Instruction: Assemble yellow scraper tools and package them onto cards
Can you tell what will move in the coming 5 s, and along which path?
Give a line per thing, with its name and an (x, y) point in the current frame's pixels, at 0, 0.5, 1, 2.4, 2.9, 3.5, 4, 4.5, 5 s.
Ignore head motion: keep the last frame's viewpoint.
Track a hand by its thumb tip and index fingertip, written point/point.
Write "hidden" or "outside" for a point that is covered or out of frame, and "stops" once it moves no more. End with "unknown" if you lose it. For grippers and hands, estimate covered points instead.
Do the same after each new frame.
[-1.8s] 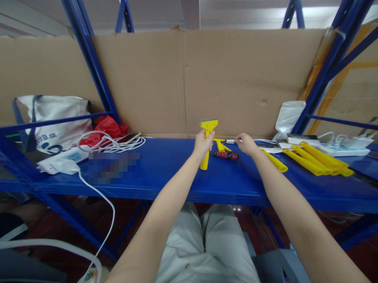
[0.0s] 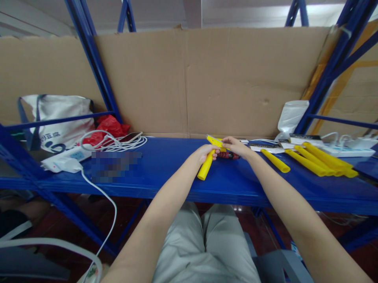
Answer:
red and black screwdriver: (224, 155) (224, 155) (224, 153) (242, 132) (241, 133) (239, 132) stops
left hand: (219, 150)/(220, 147) (218, 149)/(220, 146) (214, 146)/(213, 144) (213, 141)/(214, 143) unknown
right hand: (222, 145)/(220, 142) (221, 143)/(219, 143) (224, 155)/(227, 155) (253, 117)/(256, 125) (252, 118)/(256, 125) (250, 120)/(252, 122) (247, 121)/(250, 120) (249, 125)/(249, 123) (247, 121)/(250, 123)

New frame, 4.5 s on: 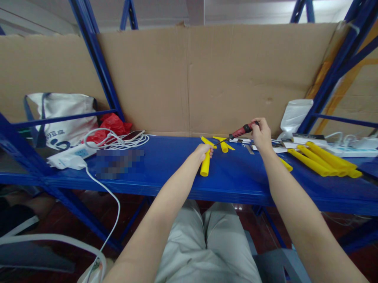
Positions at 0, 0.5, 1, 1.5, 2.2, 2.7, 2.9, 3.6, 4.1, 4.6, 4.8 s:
right hand: (252, 124)/(252, 122) (249, 120)/(252, 122) (251, 117)/(254, 123) (253, 116)/(253, 123) (254, 116)/(252, 123) (251, 118)/(256, 125) (253, 117)/(251, 123) (252, 117)/(257, 126) (253, 116)/(256, 126) (253, 116)/(253, 125) (249, 118)/(252, 125)

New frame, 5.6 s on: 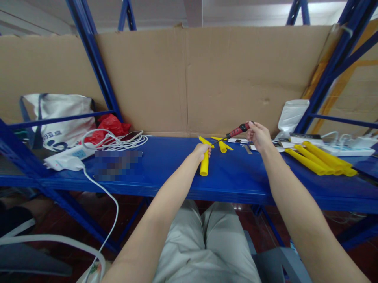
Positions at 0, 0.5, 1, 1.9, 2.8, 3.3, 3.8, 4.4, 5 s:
red and black screwdriver: (236, 131) (237, 132) (237, 133) (239, 138) (223, 155) stops
left hand: (210, 148)/(211, 146) (210, 148)/(212, 146) (211, 148)/(212, 146) (212, 147)/(212, 145) (214, 146)/(213, 139) (218, 152)/(221, 142) (215, 152)/(219, 144) (217, 152)/(221, 145) (219, 153)/(224, 147)
right hand: (247, 119)/(248, 125) (246, 120)/(253, 127) (244, 121)/(254, 128) (248, 125)/(255, 129) (228, 157)/(231, 153) (246, 150)/(241, 147) (245, 149)/(241, 146) (240, 151)/(240, 152) (245, 146)/(243, 147)

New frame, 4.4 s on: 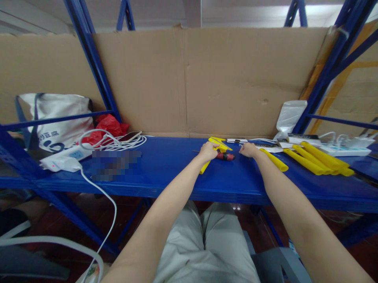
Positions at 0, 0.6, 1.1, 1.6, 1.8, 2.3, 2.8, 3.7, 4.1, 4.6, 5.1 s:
yellow scraper with handle: (210, 156) (211, 157) (211, 157) (211, 156) (211, 156) (211, 156) (211, 156) (213, 152) (213, 153) (210, 148) (207, 152)
left hand: (216, 153)/(220, 146) (218, 153)/(223, 147) (218, 153)/(222, 148) (218, 153)/(223, 147) (217, 153)/(223, 147) (218, 153)/(224, 146) (218, 152)/(223, 146) (219, 151)/(227, 144) (217, 151)/(227, 143) (215, 147)/(222, 135) (213, 147)/(213, 135)
right hand: (239, 151)/(239, 152) (244, 147)/(242, 148) (245, 150)/(243, 152) (238, 149)/(237, 150) (229, 144)/(228, 145) (225, 146)/(225, 146) (224, 146)/(224, 142) (228, 145)/(227, 140) (229, 143)/(227, 139) (248, 144)/(243, 143) (244, 149)/(241, 149)

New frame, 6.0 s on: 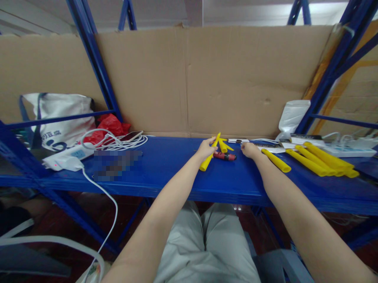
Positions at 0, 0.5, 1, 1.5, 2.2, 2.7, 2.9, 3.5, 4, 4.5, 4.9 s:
red and black screwdriver: (221, 156) (221, 156) (221, 156) (221, 156) (221, 156) (221, 156) (221, 156) (221, 155) (221, 146) (239, 138) (248, 133)
left hand: (217, 148)/(216, 135) (217, 147)/(215, 135) (219, 146)/(216, 135) (222, 151)/(222, 141) (223, 152)/(223, 142) (223, 152)/(223, 142) (222, 150)/(223, 141) (210, 144)/(209, 136) (209, 143)/(207, 136) (210, 145)/(209, 138) (212, 147)/(212, 139)
right hand: (243, 149)/(240, 149) (244, 149)/(241, 151) (238, 141)/(235, 143) (225, 140)/(225, 142) (224, 142)/(225, 142) (224, 142)/(224, 139) (223, 141)/(224, 139) (225, 160)/(229, 160) (226, 143)/(232, 145) (247, 120)/(254, 127) (261, 117)/(266, 126)

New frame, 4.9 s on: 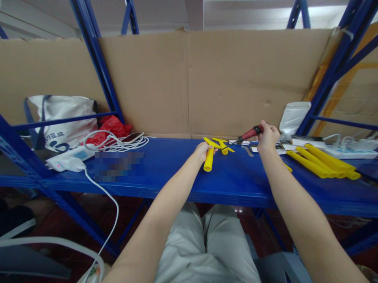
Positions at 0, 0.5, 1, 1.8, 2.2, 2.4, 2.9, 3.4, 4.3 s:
red and black screwdriver: (248, 134) (248, 133) (248, 132) (248, 131) (241, 132) (238, 133) (235, 132) stops
left hand: (213, 148)/(213, 140) (216, 149)/(217, 142) (218, 151)/(218, 142) (220, 151)/(220, 143) (216, 150)/(217, 143) (214, 151)/(214, 144) stops
right hand: (261, 118)/(266, 127) (268, 117)/(270, 127) (268, 118)/(271, 127) (267, 115)/(269, 125) (255, 118)/(259, 121) (250, 119)/(254, 124) (248, 119)/(253, 126) stops

